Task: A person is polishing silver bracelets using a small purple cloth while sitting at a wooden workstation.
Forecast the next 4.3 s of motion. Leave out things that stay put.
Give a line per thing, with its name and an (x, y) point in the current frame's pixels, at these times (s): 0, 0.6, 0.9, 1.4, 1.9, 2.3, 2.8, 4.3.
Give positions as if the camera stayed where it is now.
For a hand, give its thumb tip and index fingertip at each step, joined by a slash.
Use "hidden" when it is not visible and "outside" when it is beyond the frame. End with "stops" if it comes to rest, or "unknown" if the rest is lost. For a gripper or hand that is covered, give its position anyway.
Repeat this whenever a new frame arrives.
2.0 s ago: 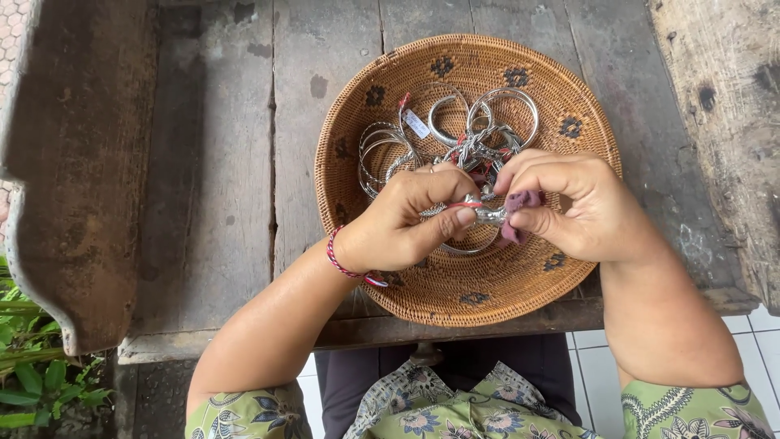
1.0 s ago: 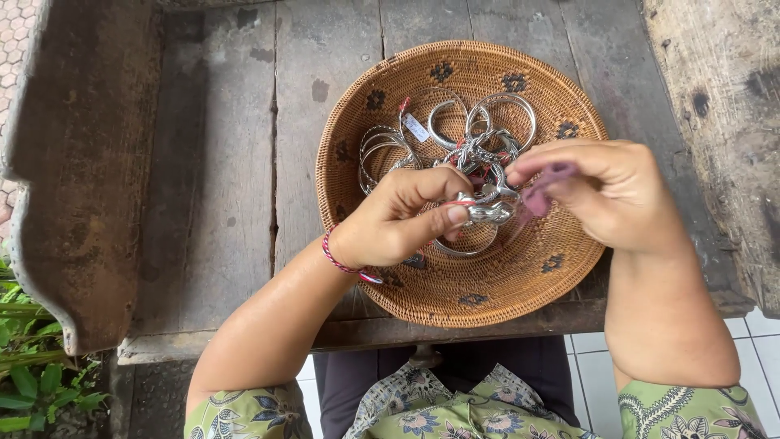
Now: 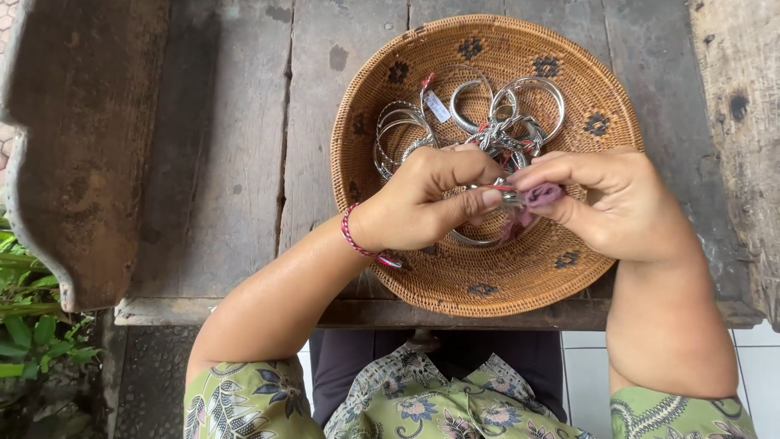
small purple cloth: (536, 200) (591, 136) (570, 134) (556, 143) (544, 148) (547, 146) (547, 161) (587, 138)
wide braided silver bracelet: (506, 195) (441, 138) (441, 167) (436, 177) (436, 177) (436, 177) (436, 177) hidden
slim twisted silver bracelet: (402, 137) (402, 137) (402, 137) (402, 137) (413, 147) (420, 114) (466, 138) (535, 180)
left hand: (500, 198)/(482, 210) (456, 136)/(451, 137) (454, 143)/(449, 140) (373, 131)/(391, 129) (386, 143)/(381, 143) (413, 101)/(414, 91) (450, 132)/(452, 123) (506, 202)/(485, 217)
right hand: (531, 205)/(519, 191) (584, 127)/(586, 110) (571, 121)/(571, 113) (558, 126)/(563, 116) (542, 136)/(547, 125) (545, 134)/(550, 123) (539, 164)/(539, 148) (598, 151)/(593, 137)

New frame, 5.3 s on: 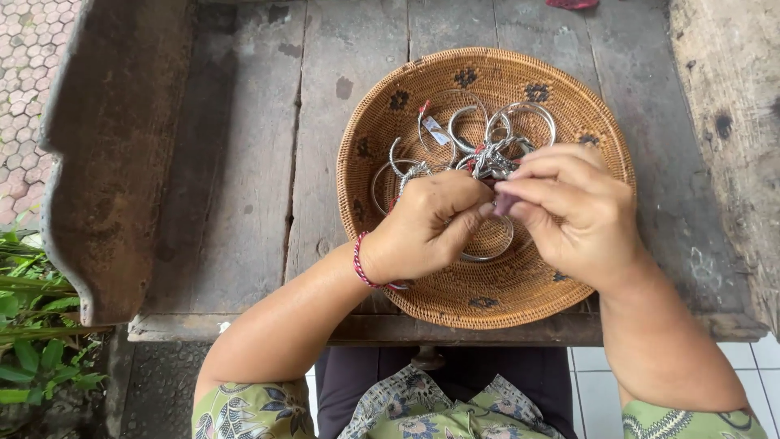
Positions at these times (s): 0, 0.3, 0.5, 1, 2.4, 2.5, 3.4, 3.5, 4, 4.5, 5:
small purple cloth: (503, 202) (568, 148) (525, 179) (573, 135) (540, 156) (538, 160) (491, 247) (490, 247) (501, 233) (509, 234) (588, 128)
slim twisted silver bracelet: (500, 190) (493, 189) (488, 172) (436, 158) hidden hidden (423, 175) stops
thin silver hoop with white tag: (447, 126) (447, 126) (447, 126) (447, 126) (458, 115) (462, 114) (417, 98) (425, 84) (413, 103) stops
left hand: (489, 207)/(490, 217) (475, 192)/(472, 202) (468, 179)/(459, 194) (425, 169)/(413, 180) (466, 136)/(461, 147) (467, 138)/(461, 151) (386, 103)/(387, 102) (387, 113)/(395, 98) (448, 211)/(470, 202) (458, 178)/(460, 173) (431, 142)/(434, 136)
right hand: (505, 206)/(502, 187) (580, 135)/(566, 140) (529, 176)/(523, 163) (571, 137)/(563, 133) (531, 152)/(530, 142) (526, 157)/(522, 149) (502, 240)/(495, 242) (493, 249)/(501, 246) (499, 260)/(487, 264) (521, 229)/(508, 239) (598, 123)/(619, 119)

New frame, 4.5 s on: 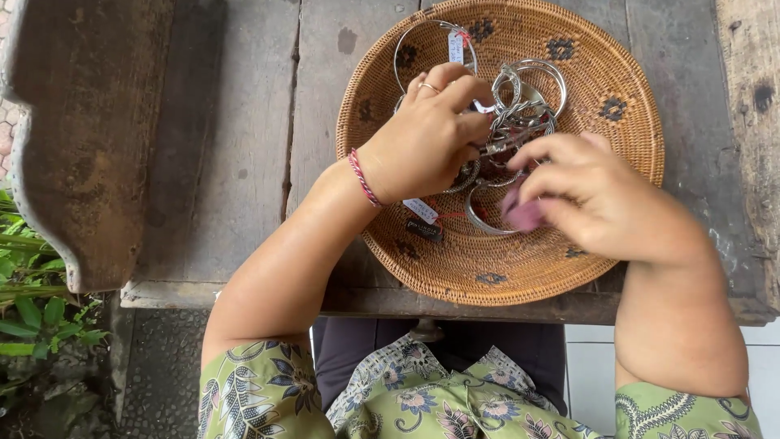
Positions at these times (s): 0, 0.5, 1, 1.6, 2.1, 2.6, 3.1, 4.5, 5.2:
small purple cloth: (522, 210) (620, 94) (567, 93) (545, 106) (547, 102) (637, 38) (539, 138) (529, 163) (533, 162)
thick rope-twist silver cuff: (512, 122) (509, 110) (506, 118) (518, 121) (530, 127) (458, 25) (513, 128) (547, 112) (538, 117)
left hand: (469, 147)/(472, 141) (442, 105)/(445, 99) (441, 166)/(436, 174) (464, 170)/(446, 163) (494, 148)/(497, 93) (426, 66)/(446, 74) (507, 141)/(482, 172) (506, 160)/(511, 161) (506, 165)/(508, 169)
right hand: (535, 204)/(520, 215) (633, 88)/(656, 85) (557, 127)/(553, 102) (544, 136)/(553, 121) (538, 134)/(555, 123) (632, 48)/(671, 3) (525, 135)/(533, 121) (527, 143)/(516, 127) (555, 139)/(525, 135)

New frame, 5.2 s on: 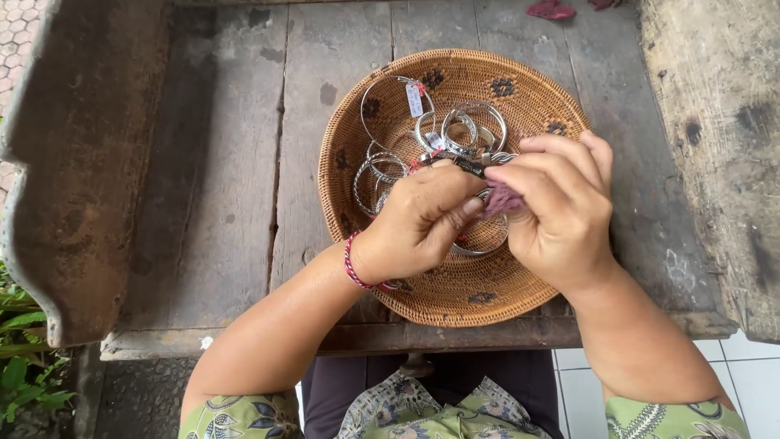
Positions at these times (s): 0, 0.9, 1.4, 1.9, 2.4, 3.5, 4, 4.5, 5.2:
small purple cloth: (502, 199) (566, 166) (558, 162) (521, 217) (546, 171) (552, 171) (495, 199) (513, 195) (523, 173)
thick rope-twist silver cuff: (494, 168) (514, 185) (513, 189) (490, 209) (506, 197) (497, 203) (482, 201) (473, 191) (481, 187)
left hand: (477, 204)/(480, 206) (482, 212)/(499, 196) (460, 216)/(493, 205) (471, 210)/(490, 212) (480, 205)/(483, 213) (471, 195)/(437, 224) (471, 202)/(431, 226) (442, 180)/(436, 216) (461, 165)/(444, 214)
right hand: (519, 179)/(493, 176) (577, 149)/(548, 141) (566, 146)/(538, 148) (524, 226)/(509, 209) (555, 155)/(528, 169) (541, 173)/(527, 154) (496, 207)/(489, 194) (515, 201)/(484, 205) (525, 172)/(511, 151)

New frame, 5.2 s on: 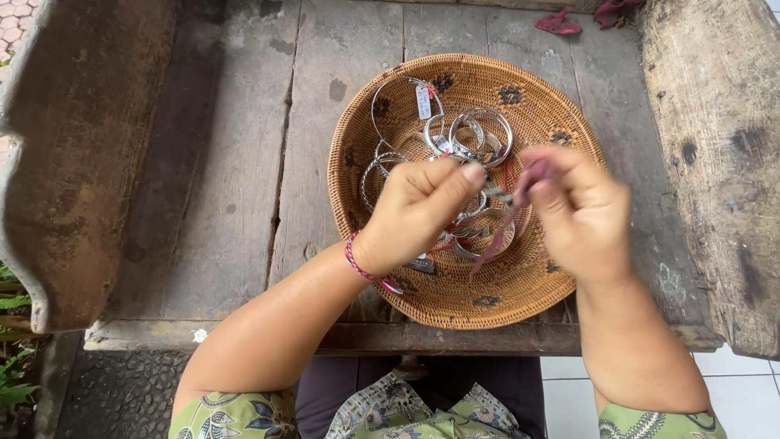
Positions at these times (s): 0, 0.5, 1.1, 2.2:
small purple cloth: (533, 180) (509, 185) (523, 222) (508, 229)
thick rope-twist silver cuff: (494, 191) (493, 189) (501, 219) (491, 230)
left hand: (475, 168)/(456, 216) (479, 166)/(461, 220) (499, 194)/(474, 239) (491, 215)/(439, 234)
right hand: (535, 179)/(521, 158) (504, 195)/(513, 200) (512, 235)/(506, 255) (490, 247)/(507, 229)

